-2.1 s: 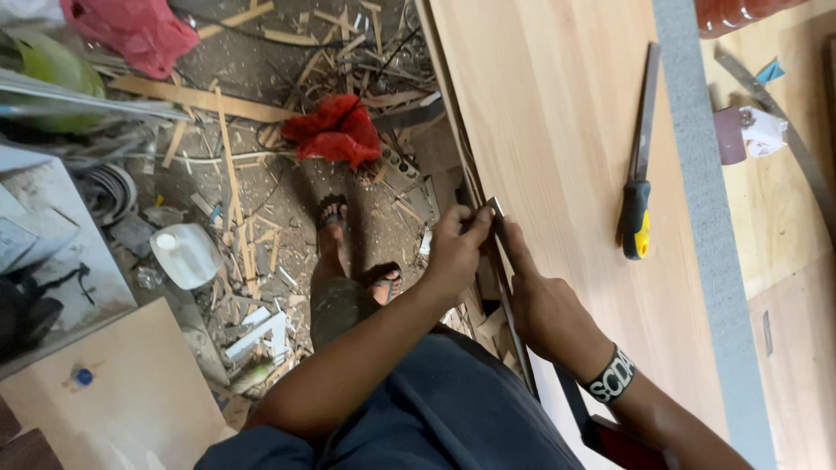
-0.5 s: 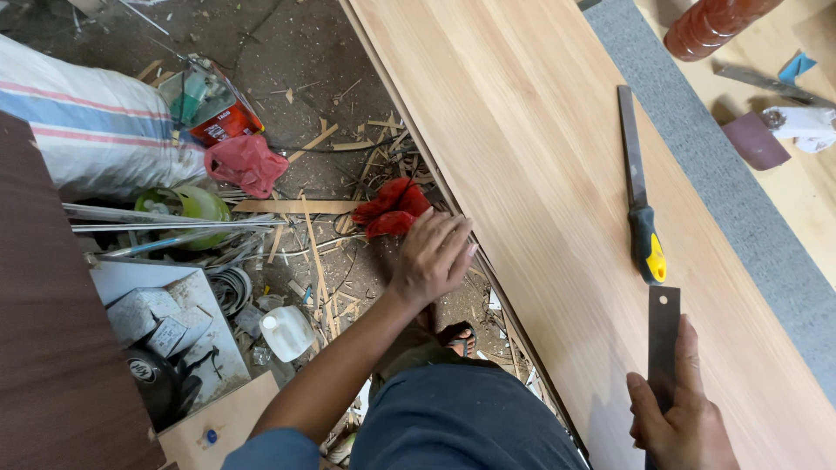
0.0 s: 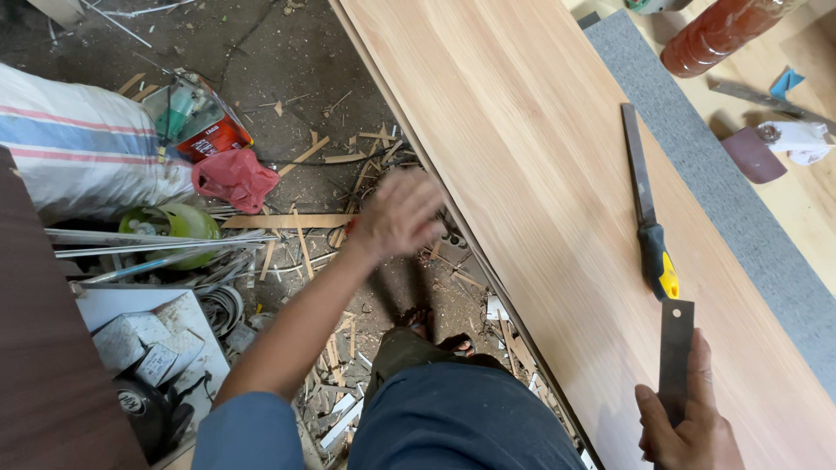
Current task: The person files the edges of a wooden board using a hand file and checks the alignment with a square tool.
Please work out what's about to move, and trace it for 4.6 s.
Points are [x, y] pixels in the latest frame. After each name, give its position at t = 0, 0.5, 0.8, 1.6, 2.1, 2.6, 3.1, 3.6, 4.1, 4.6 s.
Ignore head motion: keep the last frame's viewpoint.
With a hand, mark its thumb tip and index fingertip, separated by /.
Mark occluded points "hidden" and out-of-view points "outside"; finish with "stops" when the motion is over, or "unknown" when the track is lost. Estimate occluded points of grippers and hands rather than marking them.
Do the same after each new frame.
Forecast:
metal try square with red handle: [671, 405] [652, 393] [600, 365] [539, 249] [513, 264] [522, 283] [550, 277] [536, 301] [553, 308] [595, 313]
left hand: [440, 231]/[438, 204] [461, 200]/[445, 178] [466, 219]/[460, 208] [437, 144]/[441, 161] [445, 146]/[443, 160] [458, 165]/[455, 180] [460, 171]/[461, 188] [464, 181]/[465, 199] [470, 192]/[469, 207] [497, 259]/[490, 236]
right hand: [641, 392]/[702, 328] [622, 383]/[684, 321] [579, 336]/[602, 269] [466, 190]/[435, 146] [459, 210]/[431, 150] [475, 232]/[452, 169] [489, 231]/[451, 173] [492, 247]/[461, 189] [494, 251]/[462, 192] [570, 259]/[577, 186]

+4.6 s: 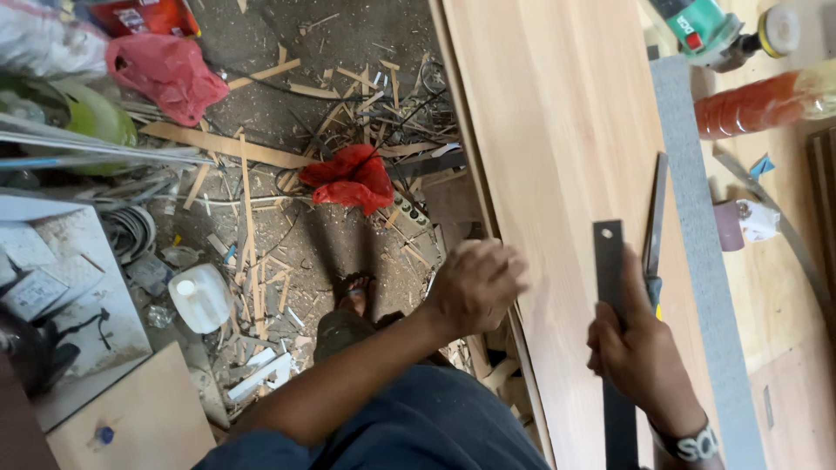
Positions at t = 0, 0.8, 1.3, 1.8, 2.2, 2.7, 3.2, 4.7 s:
metal try square with red handle: [618, 372] [649, 434] [625, 431] [625, 433] [627, 421] [613, 413] [610, 411] outside
left hand: [521, 288]/[523, 265] [473, 186]/[446, 126] [507, 299]/[498, 279] [503, 245]/[465, 185] [488, 169]/[449, 96] [468, 128]/[469, 132] [489, 192]/[484, 215] [460, 322]/[458, 290]
right hand: [605, 314]/[627, 243] [642, 416]/[695, 376] [617, 405]/[667, 361] [613, 416]/[667, 371] [612, 407]/[665, 365] [597, 399]/[649, 354] [594, 395]/[645, 350] [602, 431]/[661, 384]

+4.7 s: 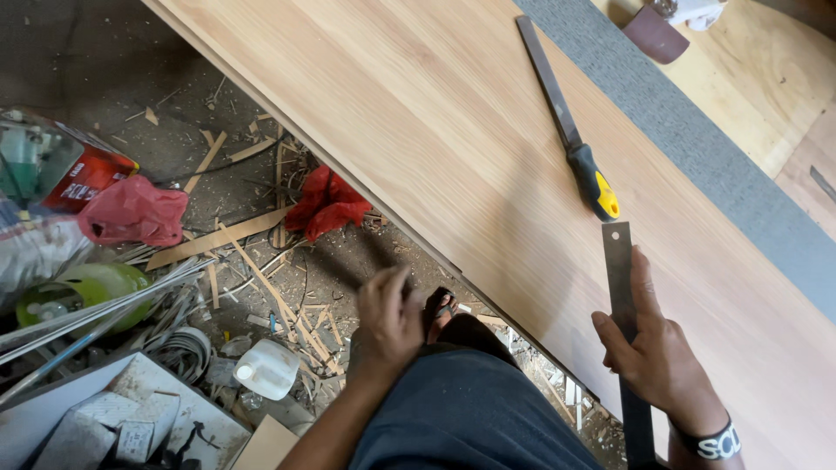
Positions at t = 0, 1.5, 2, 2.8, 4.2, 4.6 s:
metal try square with red handle: [631, 366] [749, 449] [737, 406] [600, 326] [591, 340] [577, 342]
left hand: [418, 297]/[407, 267] [581, 394]/[574, 399] [570, 368]/[563, 377] [456, 241]/[463, 251] [453, 248]/[466, 258] [456, 249]/[467, 258]
right hand: [598, 323]/[638, 245] [718, 407]/[726, 332] [712, 364]/[724, 287] [532, 285]/[514, 266] [540, 307]/[530, 290] [522, 298]/[526, 290]

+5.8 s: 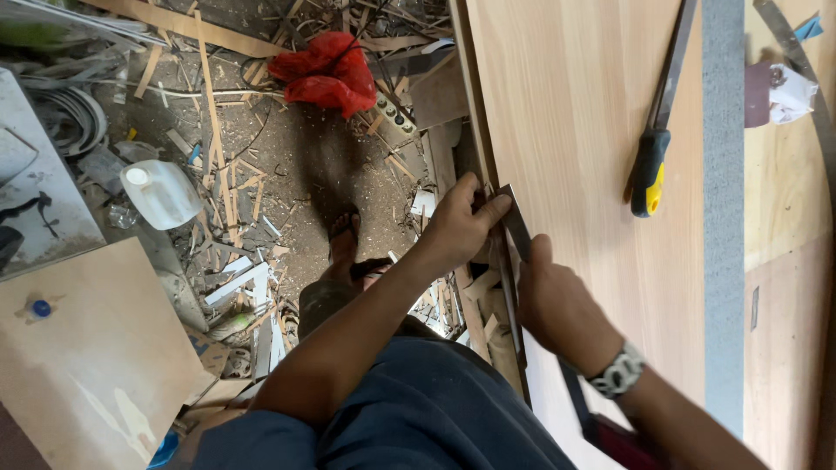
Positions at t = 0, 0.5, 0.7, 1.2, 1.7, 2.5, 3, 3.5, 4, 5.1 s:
metal try square with red handle: [559, 339] [548, 345] [555, 353] [558, 367] [554, 383] [559, 408] [566, 425] [549, 435] [566, 453] [591, 439]
left hand: [508, 193]/[491, 205] [518, 204]/[502, 221] [532, 218]/[505, 236] [532, 228]/[504, 244] [525, 248]/[511, 263] [513, 267]/[505, 277] [519, 287]/[510, 296] [513, 305]/[509, 309] [518, 329]/[510, 334] [500, 234]/[478, 187]
right hand: [524, 280]/[525, 268] [523, 282]/[525, 271] [526, 294]/[528, 281] [524, 298]/[526, 289] [528, 318]/[530, 312] [531, 338]/[534, 335] [531, 356]/[534, 349] [522, 361]/[531, 361] [533, 392]/[536, 383] [586, 390]/[601, 398]

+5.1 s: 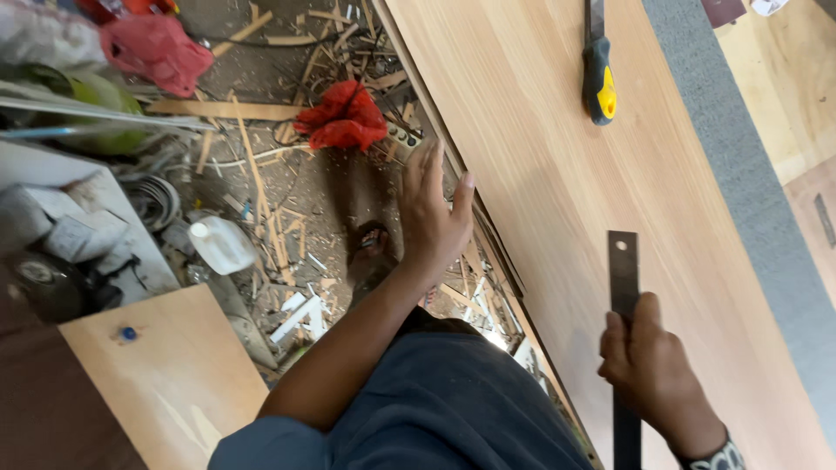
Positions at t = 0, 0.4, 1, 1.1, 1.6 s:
metal try square with red handle: [626, 372] [618, 372] [601, 404] [598, 400] [601, 407]
left hand: [468, 174]/[439, 138] [479, 222]/[469, 202] [452, 252]/[460, 235] [490, 275]/[502, 262] [521, 294]/[521, 289]
right hand: [608, 322]/[628, 327] [615, 328]/[634, 341] [601, 346]/[627, 364] [594, 343]/[624, 360] [592, 348]/[622, 365]

